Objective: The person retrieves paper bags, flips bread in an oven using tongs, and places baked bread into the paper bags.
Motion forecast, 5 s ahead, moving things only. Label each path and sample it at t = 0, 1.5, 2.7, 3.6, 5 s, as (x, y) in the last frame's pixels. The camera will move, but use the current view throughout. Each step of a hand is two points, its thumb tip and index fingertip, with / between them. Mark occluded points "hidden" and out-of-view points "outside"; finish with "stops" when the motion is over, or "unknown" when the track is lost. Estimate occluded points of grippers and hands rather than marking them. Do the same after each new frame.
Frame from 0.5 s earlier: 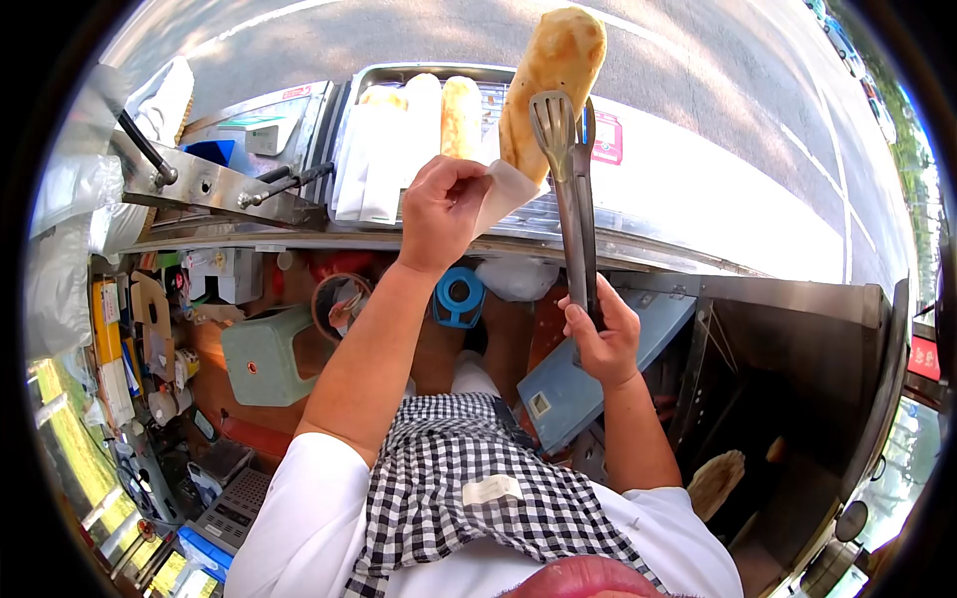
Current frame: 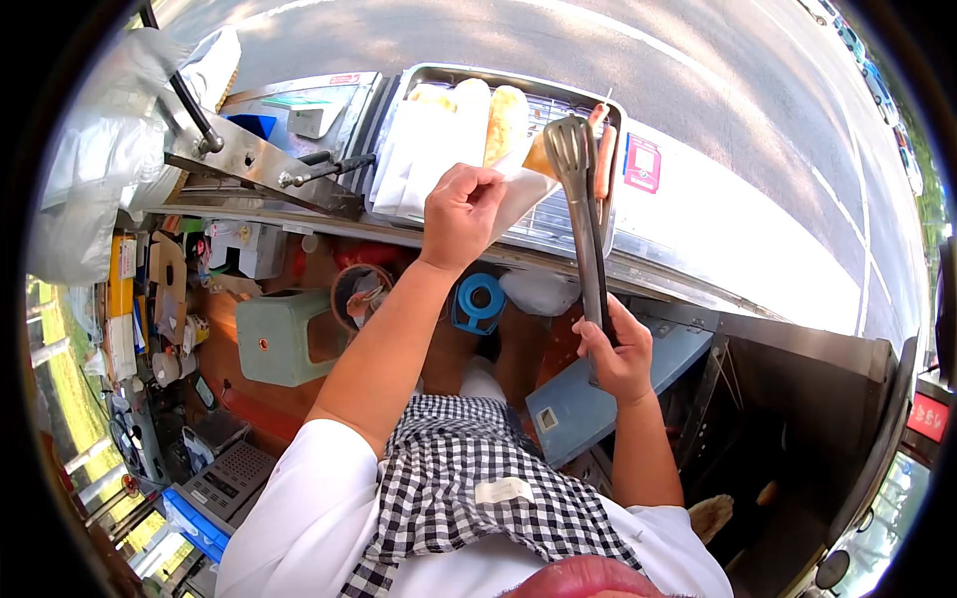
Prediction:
metal tongs: (585, 224) (576, 187) (335, 362) (210, 412) (219, 426)
long baked flatbread: (535, 158) (423, 119) hidden hidden hidden
white paper bag: (516, 194) (422, 161) stops
left hand: (500, 185)/(499, 183) (395, 230)/(389, 212) (241, 408)/(235, 402) unknown
right hand: (585, 325)/(588, 292) (568, 241)/(581, 236) (344, 401)/(350, 398) (247, 470)/(251, 452) (245, 473)/(251, 457)

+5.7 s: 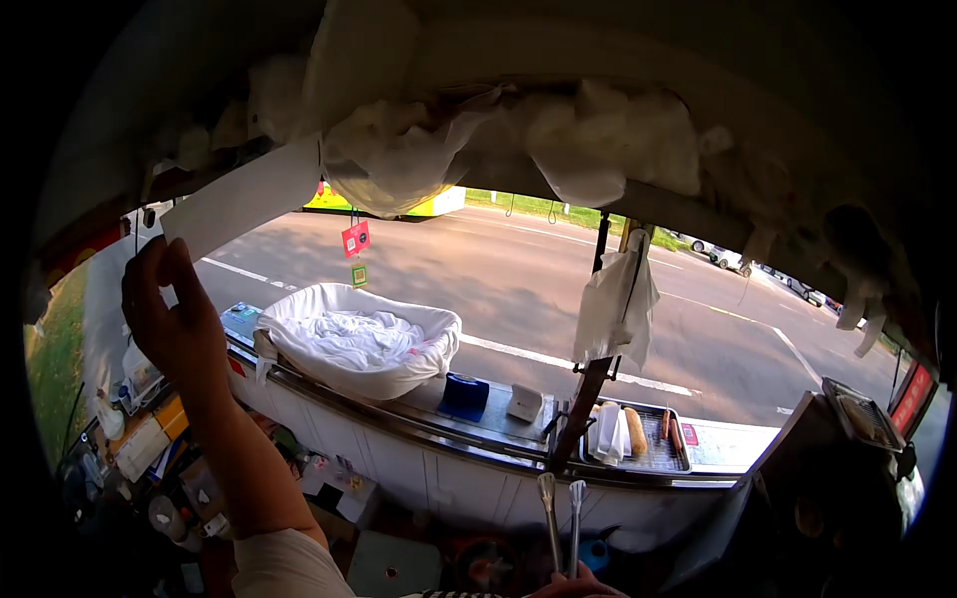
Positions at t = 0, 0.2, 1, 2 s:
metal tongs: (564, 538) (555, 534) (517, 517) (502, 479)
white paper bag: (242, 197) (303, 352) (384, 503) (478, 530)
left hand: (178, 249)/(168, 241) (250, 371)/(247, 366) (367, 512)/(357, 501) (464, 509)/(449, 495)
right hand: (556, 573)/(563, 559) (554, 575)/(561, 565) (529, 548)/(529, 537) (495, 521)/(505, 509)

